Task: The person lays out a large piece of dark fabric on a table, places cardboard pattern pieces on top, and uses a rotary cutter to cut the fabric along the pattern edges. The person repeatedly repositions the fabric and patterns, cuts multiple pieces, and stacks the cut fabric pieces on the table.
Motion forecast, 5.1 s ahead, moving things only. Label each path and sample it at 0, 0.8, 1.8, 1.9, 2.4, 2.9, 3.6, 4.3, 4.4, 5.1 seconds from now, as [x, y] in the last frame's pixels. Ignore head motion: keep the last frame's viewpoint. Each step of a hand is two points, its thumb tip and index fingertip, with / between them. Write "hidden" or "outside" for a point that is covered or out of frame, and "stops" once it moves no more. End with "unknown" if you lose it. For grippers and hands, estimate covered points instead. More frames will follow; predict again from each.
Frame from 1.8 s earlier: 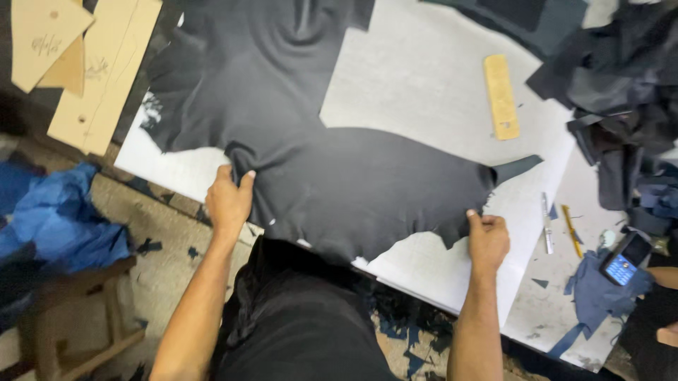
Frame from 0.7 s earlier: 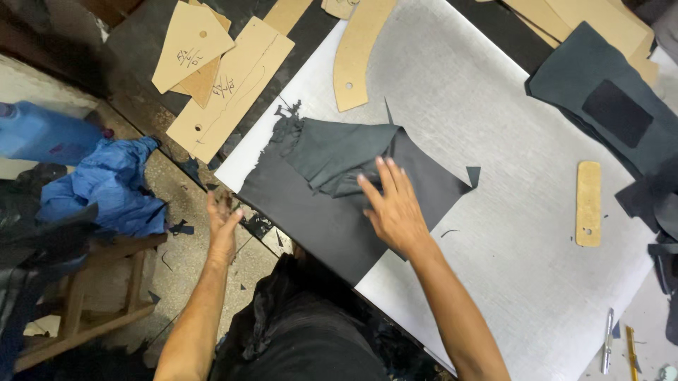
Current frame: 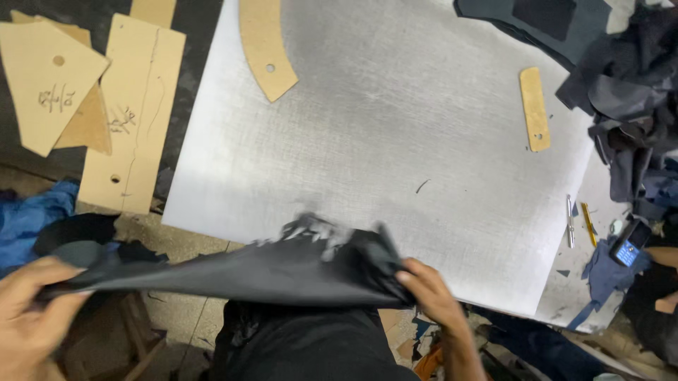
large dark leather hide: [254, 273] hidden [389, 149] [385, 156] [392, 155] [379, 160] [384, 153] [385, 153] [384, 145] [387, 157]
right hand: [400, 274]/[392, 279] [534, 181]/[545, 173] [478, 250]/[488, 245] [475, 251]/[486, 247] [476, 253]/[486, 250] [469, 260]/[480, 252] [475, 265]/[488, 260] [444, 176]/[467, 153] [436, 177]/[463, 157] [349, 233]/[362, 208]

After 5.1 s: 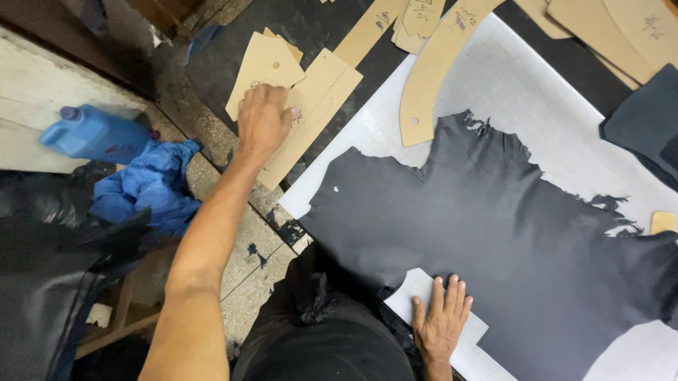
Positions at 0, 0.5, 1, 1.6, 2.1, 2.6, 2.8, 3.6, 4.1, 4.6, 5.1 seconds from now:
long narrow cardboard strip pattern: [366, 34] [366, 34] [366, 34] [366, 34] [317, 108] [425, 179] [568, 378] [424, 281] [461, 267] [473, 287] [490, 312]
wide rectangular cardboard pattern: [309, 114] [309, 114] [309, 114] [306, 105] [314, 74] stops
left hand: [290, 114]/[278, 93] [274, 121]/[271, 112] [420, 130]/[408, 102] [286, 159]/[262, 122] [276, 167]/[252, 143] [370, 263]/[371, 240] [390, 332]/[409, 312] [402, 285]/[401, 257] [417, 213]/[420, 200] [426, 249]/[429, 236] [373, 257]/[388, 247]
right hand: [417, 297]/[440, 279] [417, 297]/[438, 281] [422, 300]/[439, 286] [420, 300]/[441, 287] [416, 301]/[436, 289] [444, 349]/[450, 332] outside [476, 377]/[492, 361] outside [530, 375]/[551, 369] outside/[580, 380]

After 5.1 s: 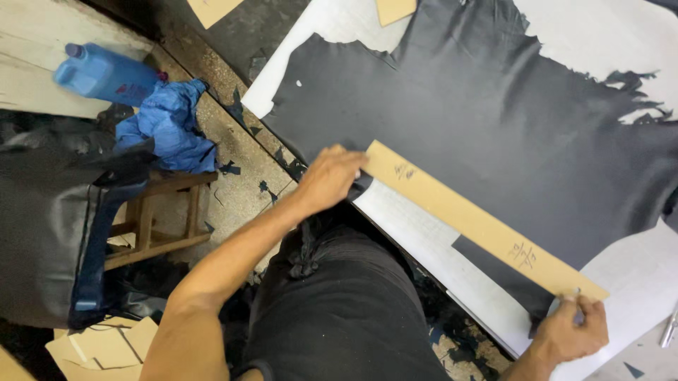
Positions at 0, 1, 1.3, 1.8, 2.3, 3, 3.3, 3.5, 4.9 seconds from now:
long narrow cardboard strip pattern: [482, 225] [442, 185] [439, 186] [463, 192] [447, 183] stops
short cardboard pattern with slanted end: outside outside outside outside outside outside outside [500, 257] [496, 259]
left hand: [348, 163]/[364, 153] [334, 132]/[343, 124] [331, 129]/[337, 122] [341, 121]/[346, 109] outside outside [325, 24]/outside [434, 237]/[465, 215] [437, 238]/[452, 228]
right hand: [568, 299]/[582, 299] [551, 283]/[558, 273] [537, 284]/[544, 274] [542, 246]/[544, 237] [479, 203]/[479, 194] [427, 224]/[429, 213] [407, 262]/[411, 253] [432, 298]/[437, 291] [504, 300]/[515, 291]

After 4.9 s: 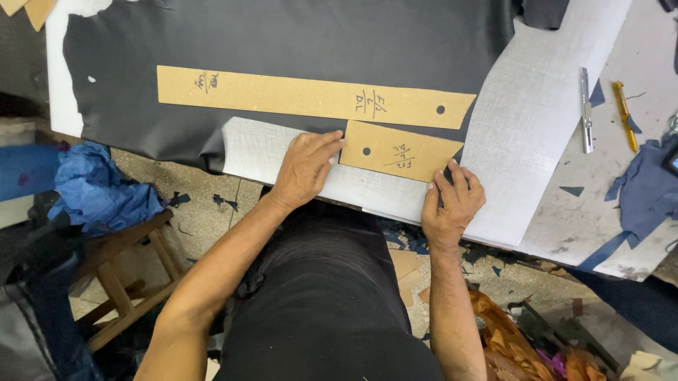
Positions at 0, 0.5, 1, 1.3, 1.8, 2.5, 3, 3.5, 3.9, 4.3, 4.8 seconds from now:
silver cutting knife: [586, 110] [586, 110] [586, 110] [586, 110] [578, 99] [369, 124] [478, 152] [457, 173] [462, 210] [362, 181] [350, 166]
left hand: [336, 161]/[343, 144] [342, 166]/[347, 149] [341, 166]/[345, 150] [339, 168]/[342, 149] [399, 225]/[401, 175] [401, 226]/[410, 175] [395, 217]/[405, 174] [392, 173]/[442, 156] [408, 164]/[429, 158] [418, 155]/[418, 155] [428, 165]/[414, 152]
right hand: [433, 187]/[437, 172] [437, 189]/[443, 173] [435, 186]/[439, 174] [452, 184]/[462, 167] [583, 119]/[586, 102] [387, 142]/[375, 120] [489, 168]/[473, 149] [449, 186]/[462, 169] [469, 248]/[466, 225] [360, 197]/[369, 182] [351, 174]/[358, 160]

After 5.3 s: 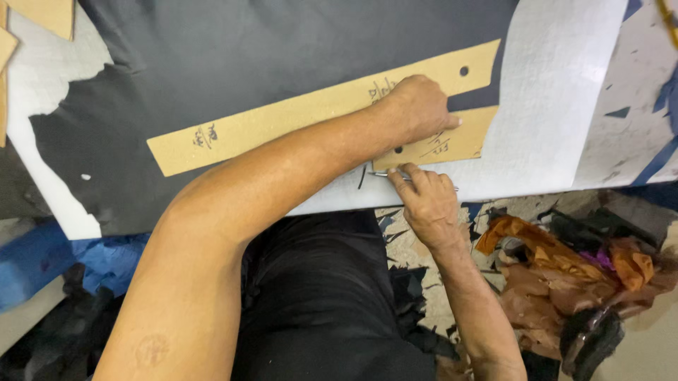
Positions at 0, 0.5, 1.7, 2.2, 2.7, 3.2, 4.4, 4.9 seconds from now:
large dark leather hide: [281, 64] [281, 64] [281, 64] [281, 64] [281, 64] [281, 64] [274, 51] [276, 44]
long narrow cardboard strip pattern: [323, 108] [323, 108] [323, 108] [319, 112] [325, 103] [348, 95] [351, 70] [320, 98]
short cardboard pattern with slanted end: [434, 143] [434, 143] outside outside stops
silver cutting knife: [397, 176] [509, 155] outside [441, 135] [462, 107] [472, 105] [475, 87] [474, 84]
left hand: [432, 125]/[439, 126] [398, 137]/[439, 122] outside [175, 170]/[158, 148] [192, 164]/[174, 149] [157, 185]/[131, 172] [200, 248]/[172, 240] [199, 175]/[159, 153]
right hand: [409, 192]/[395, 174] [528, 165]/[509, 151] outside [446, 138]/[447, 105] [454, 117]/[467, 77] [470, 115]/[481, 75] [467, 100]/[484, 62] [470, 93]/[475, 61]

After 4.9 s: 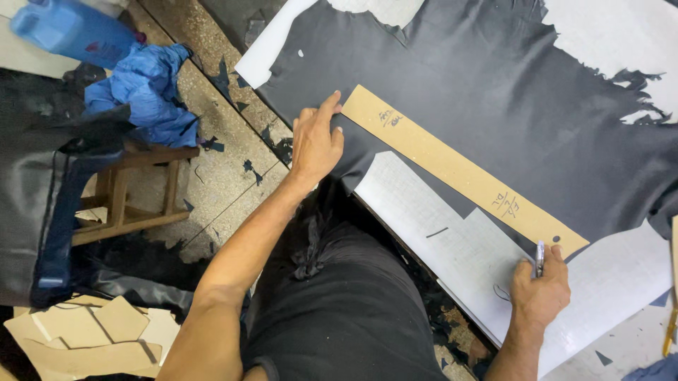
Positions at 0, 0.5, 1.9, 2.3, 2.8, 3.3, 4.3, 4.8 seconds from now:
long narrow cardboard strip pattern: [461, 173] [529, 203] [443, 176] [452, 180] [456, 181] [456, 184] [455, 176] [455, 176]
silver cutting knife: [539, 259] [560, 254] [506, 263] [511, 262] [528, 271] [529, 281] [378, 109] [454, 170]
left hand: [337, 131]/[335, 96] [448, 184]/[528, 157] [339, 134]/[346, 121] [346, 133]/[349, 118] [355, 139]/[360, 123] [362, 145]/[365, 128] [392, 210]/[405, 169] [383, 196]/[400, 165]
right hand: [528, 262]/[546, 248] [555, 263]/[557, 250] [513, 269]/[529, 254] [516, 268]/[531, 252] [527, 270]/[539, 256] [529, 281]/[543, 266] [389, 128]/[384, 104] [463, 197]/[458, 164]

